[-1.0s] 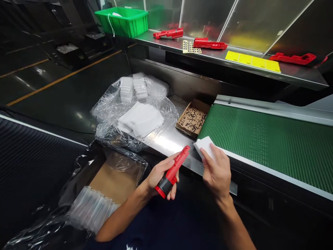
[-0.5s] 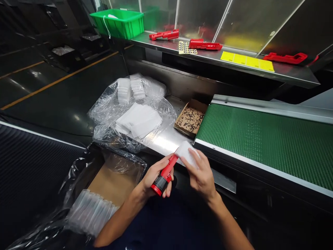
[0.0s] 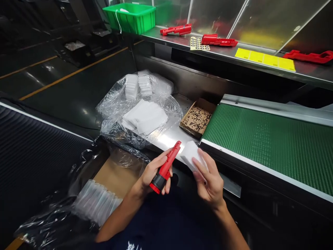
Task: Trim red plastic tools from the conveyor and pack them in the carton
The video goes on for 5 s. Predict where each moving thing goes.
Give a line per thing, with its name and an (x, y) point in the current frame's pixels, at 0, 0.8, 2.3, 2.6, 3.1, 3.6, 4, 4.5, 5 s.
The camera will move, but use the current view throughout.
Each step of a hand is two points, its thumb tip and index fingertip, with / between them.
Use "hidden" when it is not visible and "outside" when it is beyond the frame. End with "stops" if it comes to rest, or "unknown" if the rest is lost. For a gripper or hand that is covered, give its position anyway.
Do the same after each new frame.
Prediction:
red plastic tool with black grip: (165, 169) (159, 169) (150, 169) (155, 166) (169, 165) (179, 166) (185, 176) (185, 175) (193, 171)
small folded white pad: (191, 156) (185, 145) (180, 139) stops
left hand: (166, 156)/(172, 148) (160, 157)/(169, 147) (148, 158)/(153, 146) (153, 155)/(159, 143) (168, 154)/(174, 144) (188, 168)/(184, 151) (154, 138)/(153, 135) (140, 125)/(138, 128) (138, 133)/(136, 135)
right hand: (195, 172)/(193, 159) (186, 156)/(183, 144) (177, 160)/(176, 152) (185, 169)/(183, 162) (175, 170)/(183, 149) (180, 162)/(173, 159) (187, 169)/(180, 165) (186, 166)/(180, 170) (197, 161)/(183, 158)

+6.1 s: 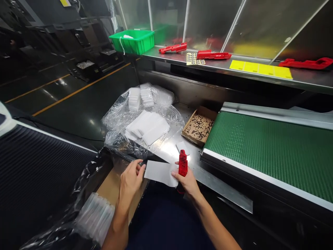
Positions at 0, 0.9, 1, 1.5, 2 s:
red plastic tool with black grip: (182, 170) (207, 185) (205, 187) (185, 176) (176, 176)
white protective sleeve: (161, 173) (195, 180) (194, 182) (177, 187) (188, 186)
left hand: (146, 166)/(145, 162) (193, 174)/(194, 175) (193, 177)/(196, 178) (170, 178)/(175, 175) (166, 181)/(169, 183)
right hand: (170, 174)/(174, 164) (199, 184)/(201, 176) (199, 184)/(199, 176) (179, 176)/(179, 170) (171, 179)/(169, 174)

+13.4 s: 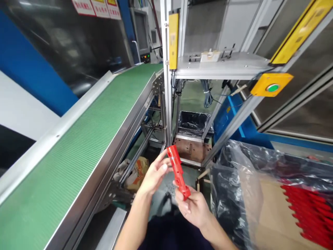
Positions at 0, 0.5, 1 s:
all-red plastic tool housing: (178, 172) (184, 172) (198, 164)
left hand: (168, 165)/(171, 150) (189, 167)/(180, 156) (197, 156)/(189, 146)
right hand: (185, 192)/(176, 184) (197, 188)/(185, 190) (212, 174)/(198, 180)

